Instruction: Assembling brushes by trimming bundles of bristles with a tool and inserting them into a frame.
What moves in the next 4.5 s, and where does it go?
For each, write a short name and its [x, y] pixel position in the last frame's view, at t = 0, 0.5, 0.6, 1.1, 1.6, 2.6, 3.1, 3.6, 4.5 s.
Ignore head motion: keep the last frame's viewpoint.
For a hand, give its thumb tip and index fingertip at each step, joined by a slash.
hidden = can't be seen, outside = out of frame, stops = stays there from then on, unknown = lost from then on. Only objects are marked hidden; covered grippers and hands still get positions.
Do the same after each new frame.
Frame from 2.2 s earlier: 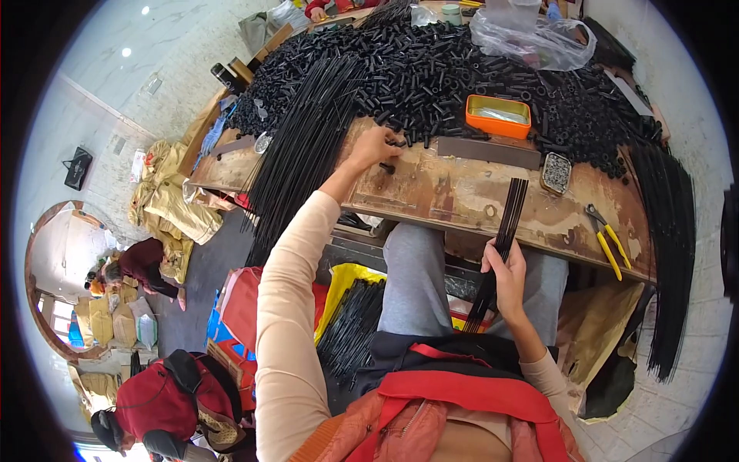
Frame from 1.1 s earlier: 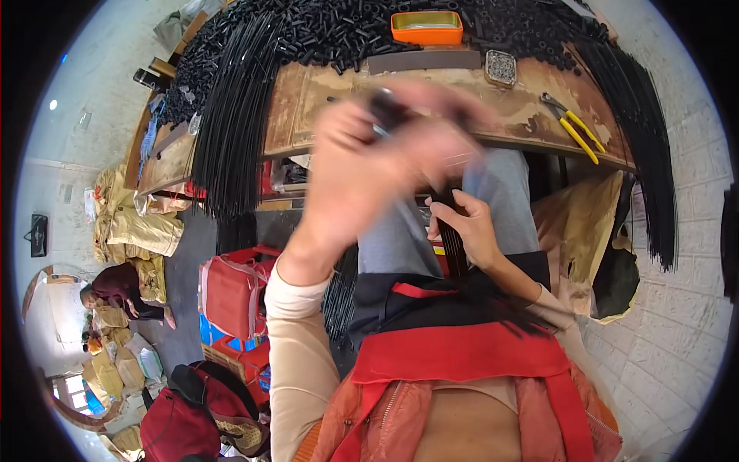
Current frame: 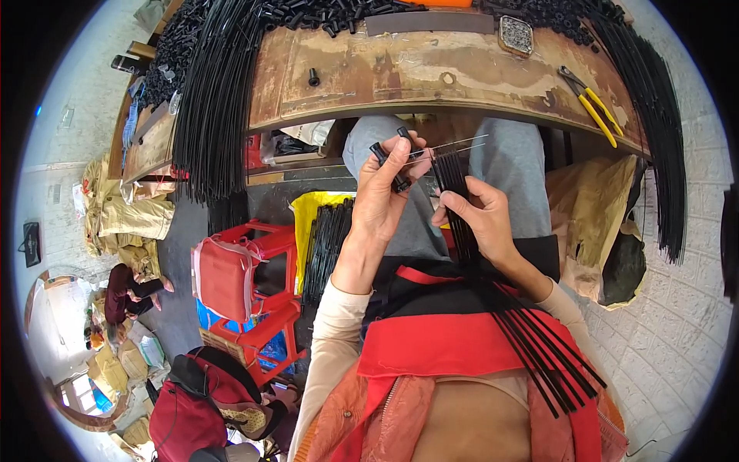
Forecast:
long black plastic sleeve: [389, 166] [391, 164] [390, 164] [393, 167] [391, 169] [393, 170] [395, 181] [399, 178] [406, 181]
short black plastic sleeve: [406, 140] [412, 139] [412, 139] [413, 141] [416, 140] [421, 145] [424, 143] stops
left hand: [400, 144]/[410, 137] [406, 143]/[402, 122] [408, 144]/[404, 124] [410, 145]/[416, 133] [411, 145]/[406, 120] [414, 150]/[418, 139] [426, 161]/[422, 139] [428, 160]/[426, 139] [422, 162]/[437, 152]

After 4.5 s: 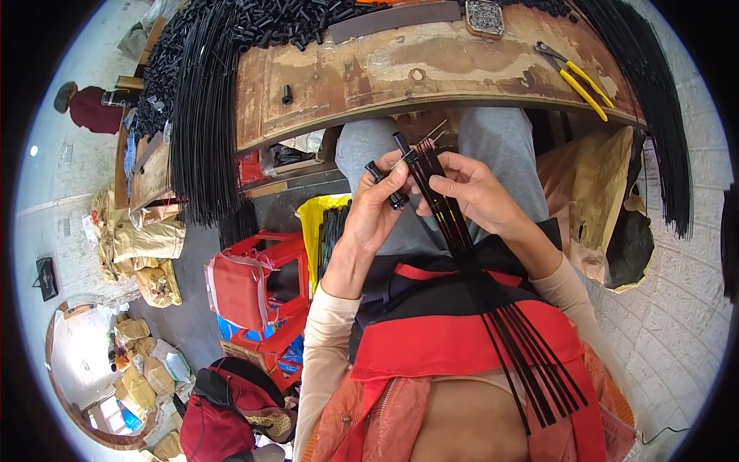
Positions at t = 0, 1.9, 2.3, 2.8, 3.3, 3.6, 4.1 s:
bundle of thin black rods: [462, 252] [458, 253] [459, 254] [460, 254] [458, 252] [459, 248] [435, 198]
long black plastic sleeve: [386, 185] [393, 122] [396, 122] [397, 123] [393, 127] [389, 131] [382, 118]
left hand: [398, 164]/[415, 151] [394, 129]/[394, 112] [395, 129]/[391, 113] [398, 136]/[391, 115] [406, 164]/[359, 114] [396, 164]/[375, 109] [400, 164]/[389, 135]
right hand: [434, 179]/[419, 174] [432, 182]/[416, 160] [435, 179]/[418, 161] [437, 178]/[419, 160] [435, 180]/[417, 162] [433, 184]/[413, 173] [424, 174]/[405, 151]

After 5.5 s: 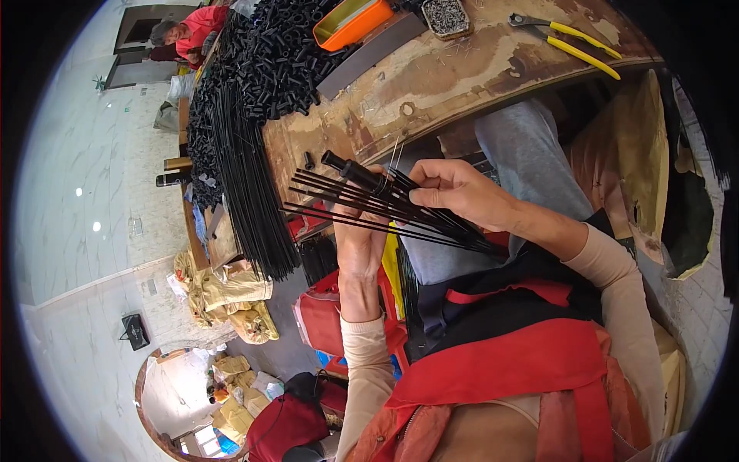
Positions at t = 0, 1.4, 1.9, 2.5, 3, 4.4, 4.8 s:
bundle of thin black rods: [398, 210] [368, 222] [375, 218] [382, 210] [388, 210] [408, 214] [417, 207]
long black plastic sleeve: [353, 173] [349, 168] [356, 167] [360, 159] [365, 162] [391, 180] [412, 170]
left hand: [382, 204]/[371, 168] [394, 203]/[376, 194] [391, 201]/[382, 181] [406, 182]/[398, 170] [413, 185]/[404, 169] [433, 205]/[444, 206] [453, 205]/[455, 183]
right hand: [413, 200]/[408, 198] [405, 214]/[399, 205] [410, 205]/[408, 194] [413, 195]/[413, 186] [423, 188]/[419, 180] [511, 146]/[506, 119] [566, 41]/[559, 46]

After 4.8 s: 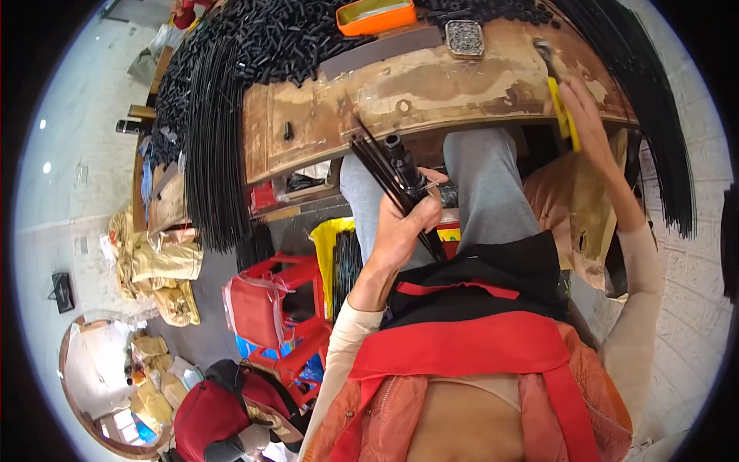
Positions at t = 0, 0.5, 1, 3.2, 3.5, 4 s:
bundle of thin black rods: [398, 194] [395, 201] [397, 198] [393, 208] [389, 212] [400, 199]
yellow-handled cutting pliers: [560, 98] [486, 215] [479, 219] [481, 237] [473, 241] [478, 233]
long black plastic sleeve: [402, 159] [393, 166] [395, 158] [400, 177] [394, 180] [403, 165]
left hand: [434, 198]/[437, 180] [432, 202]/[440, 178] [433, 195]/[439, 170] [423, 217]/[437, 189] [418, 226]/[425, 211] [431, 200]/[431, 208]
right hand: [559, 90]/[550, 92] [503, 211]/[467, 176] [512, 207]/[476, 173] [484, 217]/[502, 240] [482, 221]/[495, 266] [481, 212]/[523, 232]

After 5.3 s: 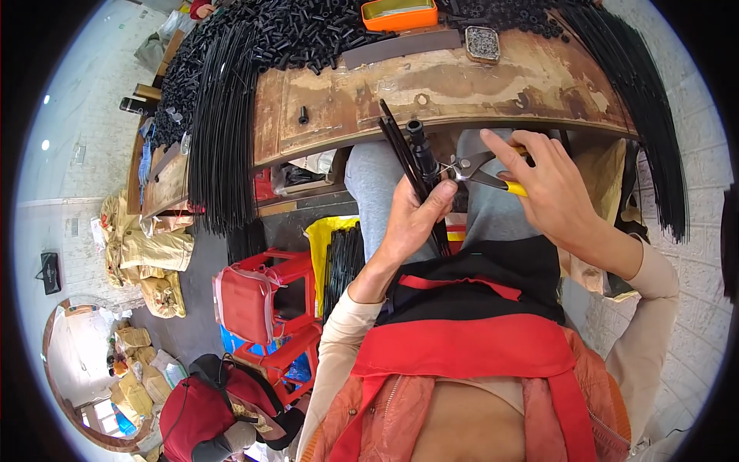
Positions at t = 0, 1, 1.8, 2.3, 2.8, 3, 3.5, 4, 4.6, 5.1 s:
bundle of thin black rods: [417, 182] [423, 185] [415, 181] [420, 185] [411, 194] [415, 192] [405, 178] [396, 167] [399, 190] [401, 185]
yellow-handled cutting pliers: [499, 173] [505, 203] [499, 189] [504, 185] [480, 210] [487, 210] [484, 182] [484, 50] [486, 27] [487, 78]
long black plastic sleeve: [421, 148] [434, 146] [425, 148] [434, 154] [418, 160] [420, 159] [405, 155] [390, 135] [395, 154] [400, 150]
left hand: [452, 182]/[444, 194] [458, 188]/[455, 169] [454, 189]/[464, 169] [459, 194]/[473, 169] [452, 199]/[447, 182] [453, 197]/[447, 181] [437, 179]/[437, 153] [419, 152]/[427, 137] [427, 171]/[433, 157] [418, 170]/[431, 145]
right hand: [515, 176]/[490, 134] [515, 233]/[505, 199] [516, 224]/[501, 186] [512, 213]/[506, 190] [479, 218]/[476, 231] [486, 210]/[483, 235] [483, 192]/[492, 189] [497, 52]/[490, 45] [485, 38]/[492, 34] [464, 108]/[463, 104]

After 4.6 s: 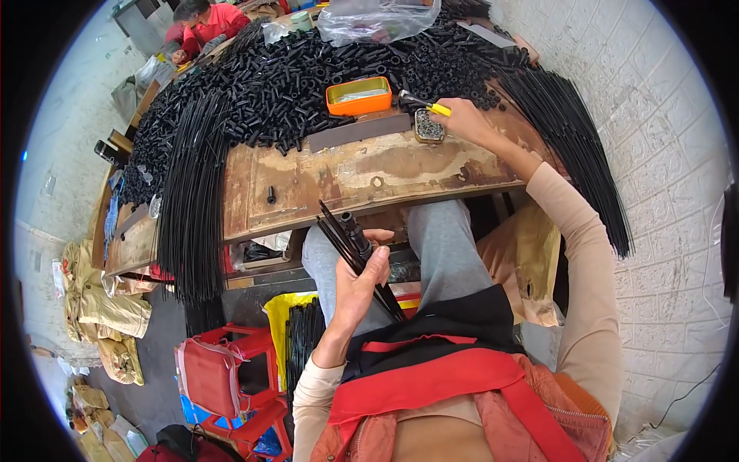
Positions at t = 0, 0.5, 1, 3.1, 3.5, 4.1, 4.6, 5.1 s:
bundle of thin black rods: [361, 266] [363, 262] [380, 261] [378, 261] [383, 248] [303, 268] [425, 232] [418, 254]
yellow-handled cutting pliers: [432, 107] [433, 162] [445, 233] [445, 268] [453, 245] [456, 174] [467, 167] [467, 167]
long black plastic sleeve: [357, 234] [361, 231] [389, 234] [388, 231] [396, 220] [254, 220] [325, 249] hidden
left hand: [385, 247]/[389, 235] [379, 247]/[387, 224] [383, 257]/[412, 230] [383, 250]/[408, 248] [385, 238]/[415, 243] [251, 232]/[277, 215] [310, 242]/[336, 230] [390, 278]/[405, 280]
right hand: [431, 119]/[437, 113] [414, 190]/[413, 185] [419, 252]/[417, 241] [449, 279]/[466, 296] [465, 260]/[458, 247] [453, 193]/[461, 164] [482, 234]/[479, 202] [442, 266]/[436, 237]

